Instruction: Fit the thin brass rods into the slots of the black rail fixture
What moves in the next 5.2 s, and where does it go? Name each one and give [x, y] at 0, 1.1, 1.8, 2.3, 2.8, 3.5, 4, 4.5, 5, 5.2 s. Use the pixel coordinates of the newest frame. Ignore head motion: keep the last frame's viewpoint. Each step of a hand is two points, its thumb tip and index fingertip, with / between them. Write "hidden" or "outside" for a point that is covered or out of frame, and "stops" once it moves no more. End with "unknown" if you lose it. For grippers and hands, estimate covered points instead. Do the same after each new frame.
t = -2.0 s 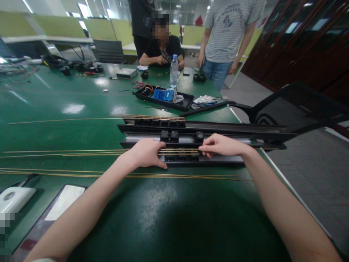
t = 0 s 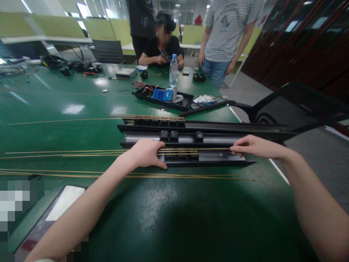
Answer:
thin brass rod: [122, 151] [133, 151] [142, 150] [149, 150] stops
thin brass rod: [98, 154] [98, 154] [98, 154] [98, 154] [98, 154] [87, 154] [89, 156] stops
left hand: [168, 167]/[163, 150] [168, 167]/[163, 150] [168, 167]/[163, 150] [168, 167]/[163, 150] [167, 167]/[161, 152] [164, 164]/[161, 153] [162, 165]/[159, 153] stops
right hand: [231, 150]/[237, 157] [253, 149]/[259, 155] [272, 149]/[269, 151] [286, 150]/[283, 151] unknown

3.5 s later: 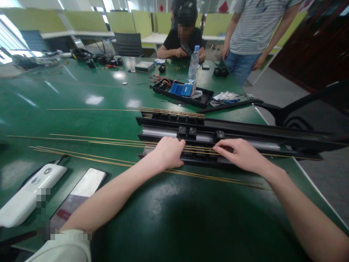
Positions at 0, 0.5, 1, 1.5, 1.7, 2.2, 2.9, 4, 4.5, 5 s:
thin brass rod: [113, 142] [114, 145] [115, 145] [116, 144] [116, 143] [115, 145] [115, 145] [122, 145] [124, 145] [127, 145]
right hand: [214, 150]/[213, 152] [212, 150]/[212, 153] [212, 151]/[213, 153] [213, 150]/[213, 152] [213, 150]/[213, 152] [214, 152]/[218, 158] [216, 152]/[219, 158] [226, 154]/[231, 160] [232, 156]/[235, 160] [238, 155]/[241, 161]

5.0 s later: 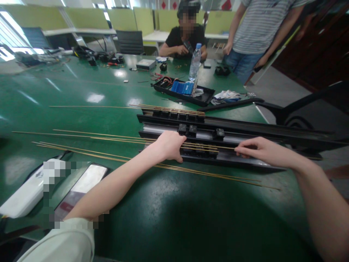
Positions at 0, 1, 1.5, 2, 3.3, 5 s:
thin brass rod: [128, 140] [136, 141] hidden hidden [155, 142] hidden
right hand: [237, 151]/[239, 157] [251, 154]/[254, 159] unknown

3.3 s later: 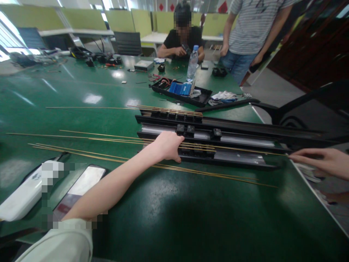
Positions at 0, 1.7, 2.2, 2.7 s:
thin brass rod: [154, 143] hidden [164, 144] [164, 144]

